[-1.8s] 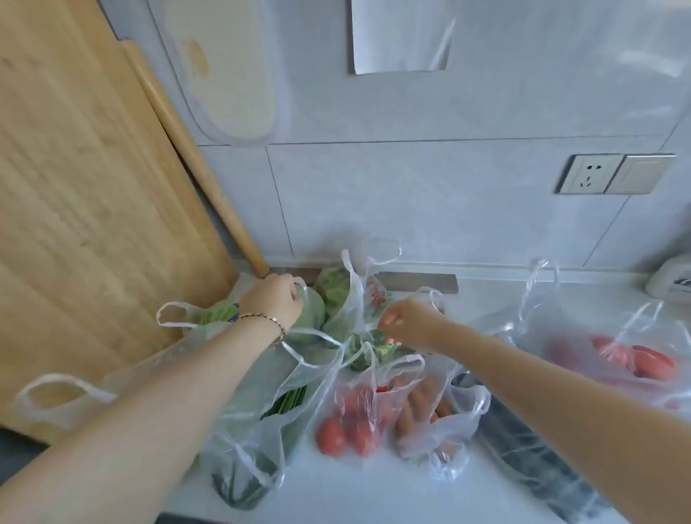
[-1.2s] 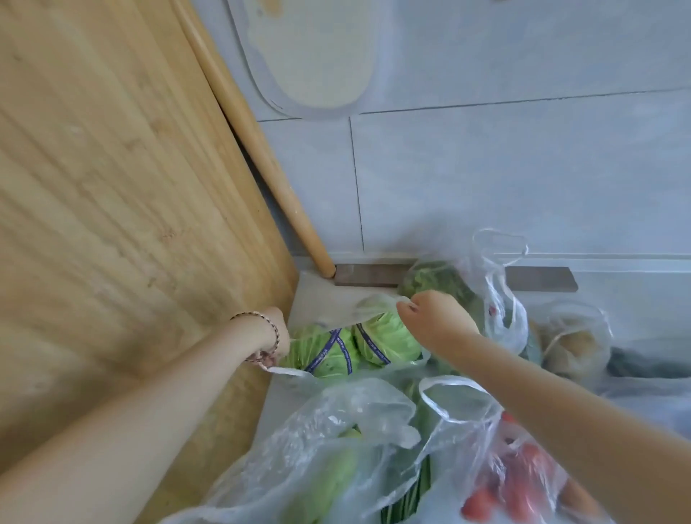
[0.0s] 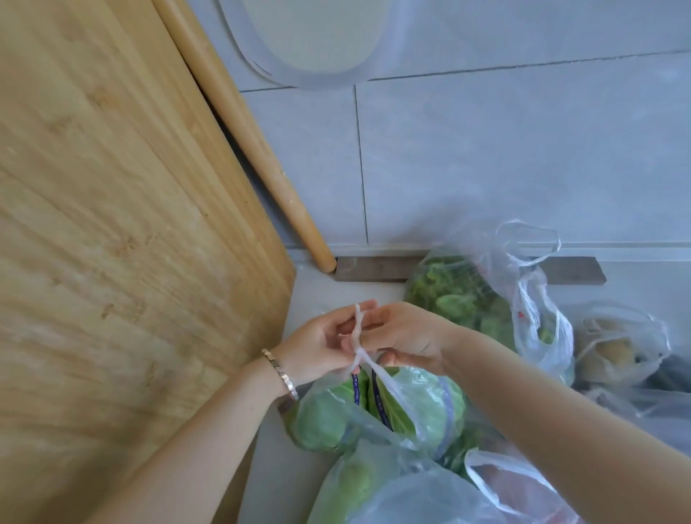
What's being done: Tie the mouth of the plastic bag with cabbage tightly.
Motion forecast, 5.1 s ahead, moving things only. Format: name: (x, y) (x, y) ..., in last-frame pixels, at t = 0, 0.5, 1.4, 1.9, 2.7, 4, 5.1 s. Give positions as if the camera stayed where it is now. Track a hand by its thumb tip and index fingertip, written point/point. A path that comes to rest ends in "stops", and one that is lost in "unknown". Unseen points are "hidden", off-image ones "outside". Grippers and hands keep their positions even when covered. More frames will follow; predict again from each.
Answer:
plastic bag of cabbages: (376, 408) (373, 416) (362, 401) (362, 402) (368, 419) (369, 432) (382, 411)
left hand: (362, 361)/(379, 304) (341, 368)/(321, 388) (344, 447)/(326, 454) (363, 423)/(365, 347) (355, 419)/(329, 433) (379, 402)/(366, 421) (354, 393)/(360, 391)
right hand: (338, 352)/(337, 351) (390, 369)/(412, 375) (356, 362)/(366, 361) (377, 430)/(374, 341) (371, 367)/(386, 378) (402, 397)/(428, 405) (403, 382)/(404, 345)

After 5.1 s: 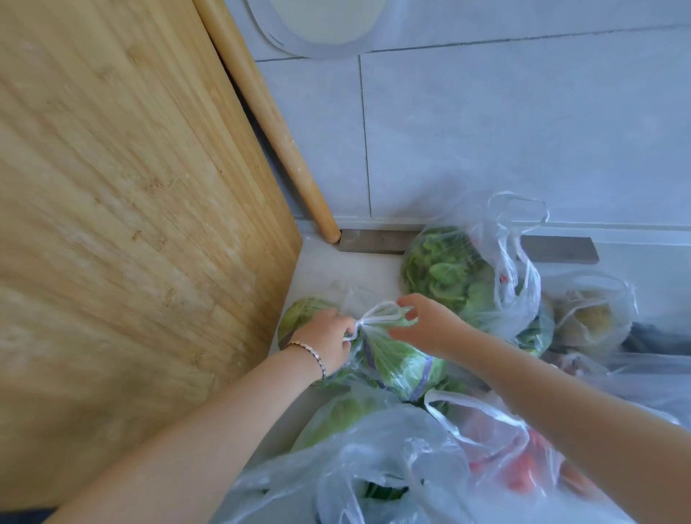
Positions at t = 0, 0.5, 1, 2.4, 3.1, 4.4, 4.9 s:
plastic bag of light green cucumber: (335, 423) (335, 423) (316, 433) (332, 426) (333, 412) (329, 437) (323, 417)
left hand: (346, 339)/(351, 339) (372, 429)/(321, 415) (239, 420)/(227, 448) (328, 390)/(326, 299) (314, 411)/(290, 425) (305, 460)/(320, 413) (303, 371)/(282, 387)
right hand: (388, 326)/(393, 298) (386, 476)/(392, 402) (425, 353)/(454, 386) (302, 399)/(303, 388) (374, 372)/(401, 375) (354, 430)/(333, 394) (347, 357)/(353, 354)

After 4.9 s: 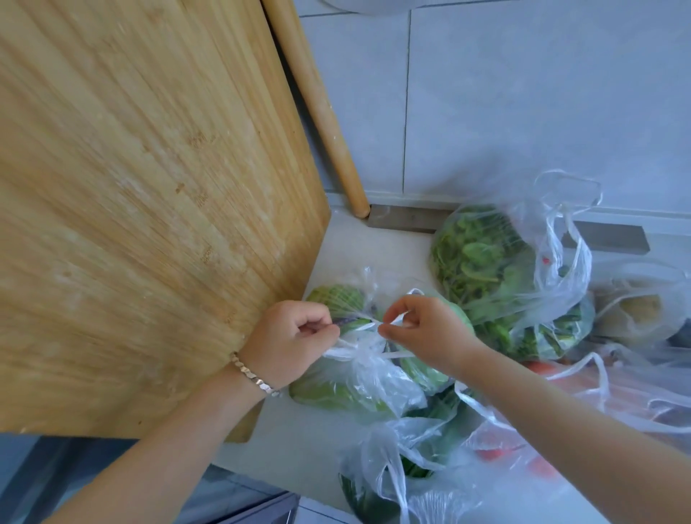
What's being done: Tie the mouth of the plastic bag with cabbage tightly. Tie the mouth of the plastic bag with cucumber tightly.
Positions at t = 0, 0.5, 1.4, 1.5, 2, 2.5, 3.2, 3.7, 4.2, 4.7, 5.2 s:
plastic bag of light green cucumber: (351, 380) (373, 389) (381, 401) (380, 400) (372, 393) (375, 392) (424, 424) stops
plastic bag of long dark green vegetables: (402, 465) (402, 465) (402, 465) (402, 465) (402, 465) (402, 465) (435, 466) (441, 437) (455, 488) (442, 459) (429, 459)
left hand: (338, 331)/(316, 346) (303, 327)/(289, 345) (338, 368)/(319, 380) (337, 360)/(311, 377) (337, 363)/(326, 381) (285, 324)/(279, 339) (381, 467)/(379, 469) (338, 294)/(346, 315) (459, 428)/(510, 380) (423, 393)/(396, 396) (410, 436)/(380, 439)
right hand: (379, 324)/(386, 322) (437, 337)/(428, 323) (395, 370)/(406, 375) (385, 348)/(396, 364) (387, 316)/(405, 323) (406, 328)/(427, 333) (514, 369)/(533, 389) (582, 351)/(551, 344) (449, 446)/(449, 455) (505, 372)/(525, 381) (476, 354)/(487, 368)

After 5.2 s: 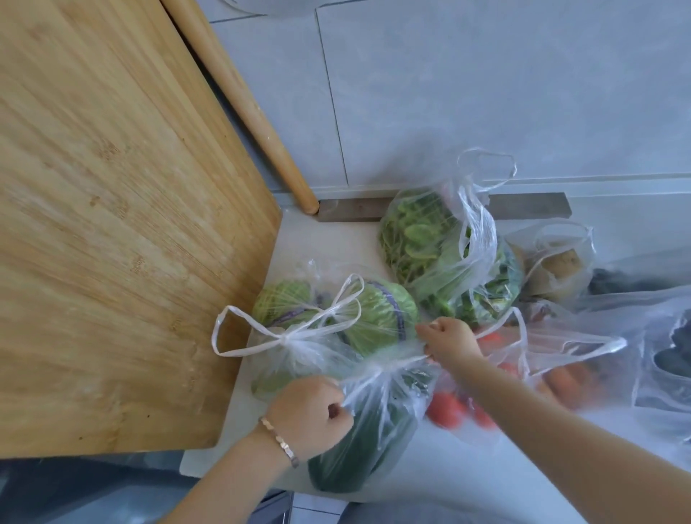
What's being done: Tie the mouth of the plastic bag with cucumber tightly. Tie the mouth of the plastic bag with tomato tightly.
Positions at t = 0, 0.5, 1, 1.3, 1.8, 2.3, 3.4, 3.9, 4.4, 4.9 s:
plastic bag of long dark green vegetables: (369, 427) (379, 426) (366, 431) (364, 437) (360, 432) (357, 429) (402, 448) stops
small plastic bag of tomatoes: (466, 398) (466, 398) (466, 398) (466, 398) (466, 398) (466, 398) (466, 398) (517, 415) (538, 408) (550, 414)
left hand: (352, 409)/(327, 417) (378, 446)/(382, 389) (384, 369)/(358, 363) (349, 403)/(319, 412) (364, 364)/(382, 318) (378, 357)/(377, 362) (397, 327)/(396, 318) (550, 349)/(550, 360) (438, 340)/(455, 347) (425, 332)/(447, 340)
right hand: (415, 326)/(424, 337) (409, 477)/(405, 418) (394, 331)/(437, 344) (418, 347)/(440, 359) (391, 359)/(370, 346) (415, 361)/(437, 369) (482, 306)/(477, 303) (525, 373)/(527, 369) (508, 354)/(516, 324) (520, 311)/(542, 353)

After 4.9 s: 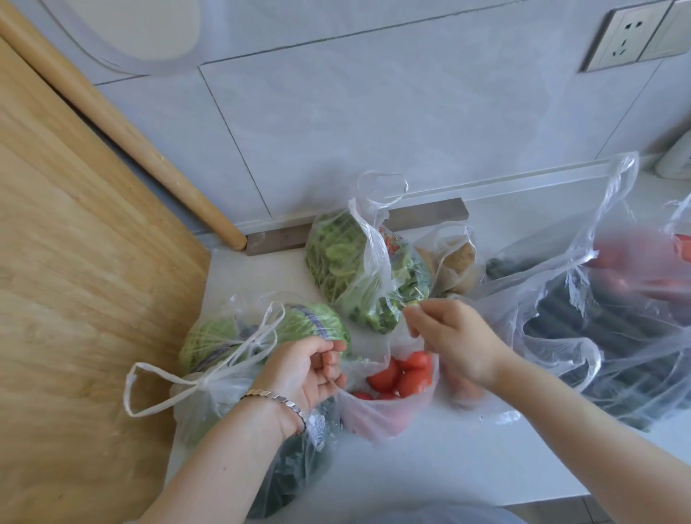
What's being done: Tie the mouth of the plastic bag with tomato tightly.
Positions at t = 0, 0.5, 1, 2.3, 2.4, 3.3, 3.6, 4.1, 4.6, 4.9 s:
small plastic bag of tomatoes: (389, 391) (406, 408) (411, 413) (401, 413) (400, 420) (398, 420) (402, 417) (405, 419) (402, 421) (402, 411)
left hand: (331, 344)/(346, 347) (377, 371)/(398, 341) (402, 369)/(380, 378) (360, 356)/(374, 342) (379, 377)/(396, 344) (390, 395)/(376, 391) (386, 380)/(353, 401) (396, 460)/(395, 380) (396, 387)/(380, 377) (383, 373)/(355, 385)
right hand: (404, 309)/(422, 341) (420, 367)/(398, 360) (418, 352)/(437, 367) (425, 348)/(417, 349) (411, 375)/(389, 368) (439, 373)/(428, 339) (430, 386)/(438, 384) (401, 487)/(398, 410) (394, 387)/(400, 369) (407, 356)/(426, 370)

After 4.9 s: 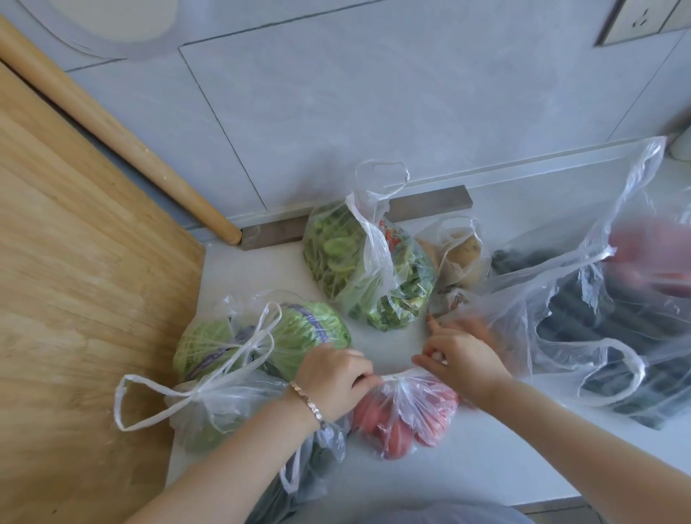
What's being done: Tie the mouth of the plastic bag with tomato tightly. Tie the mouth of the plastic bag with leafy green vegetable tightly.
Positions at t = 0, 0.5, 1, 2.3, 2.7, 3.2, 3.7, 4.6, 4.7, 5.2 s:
small plastic bag of tomatoes: (405, 411) (412, 389) stops
plastic bag of leafy greens: (367, 264) (367, 264) (379, 259) (380, 287) (377, 284) (379, 283) (374, 285) (376, 275) (376, 273) (374, 283)
left hand: (385, 377)/(356, 389) (325, 264)/(338, 267) (382, 178)/(377, 159) (360, 231)/(380, 187) (361, 233)/(355, 238) (353, 238)/(329, 256) (362, 298)/(377, 233) (358, 202)/(336, 215) (356, 197)/(329, 197) (327, 230)/(318, 234)
right hand: (410, 357)/(430, 371) (355, 244)/(377, 213) (445, 187)/(457, 196) (347, 231)/(341, 225) (362, 232)/(376, 230) (401, 237)/(420, 234) (365, 290)/(396, 238) (379, 196)/(402, 211) (381, 199)/(406, 201) (411, 243)/(419, 249)

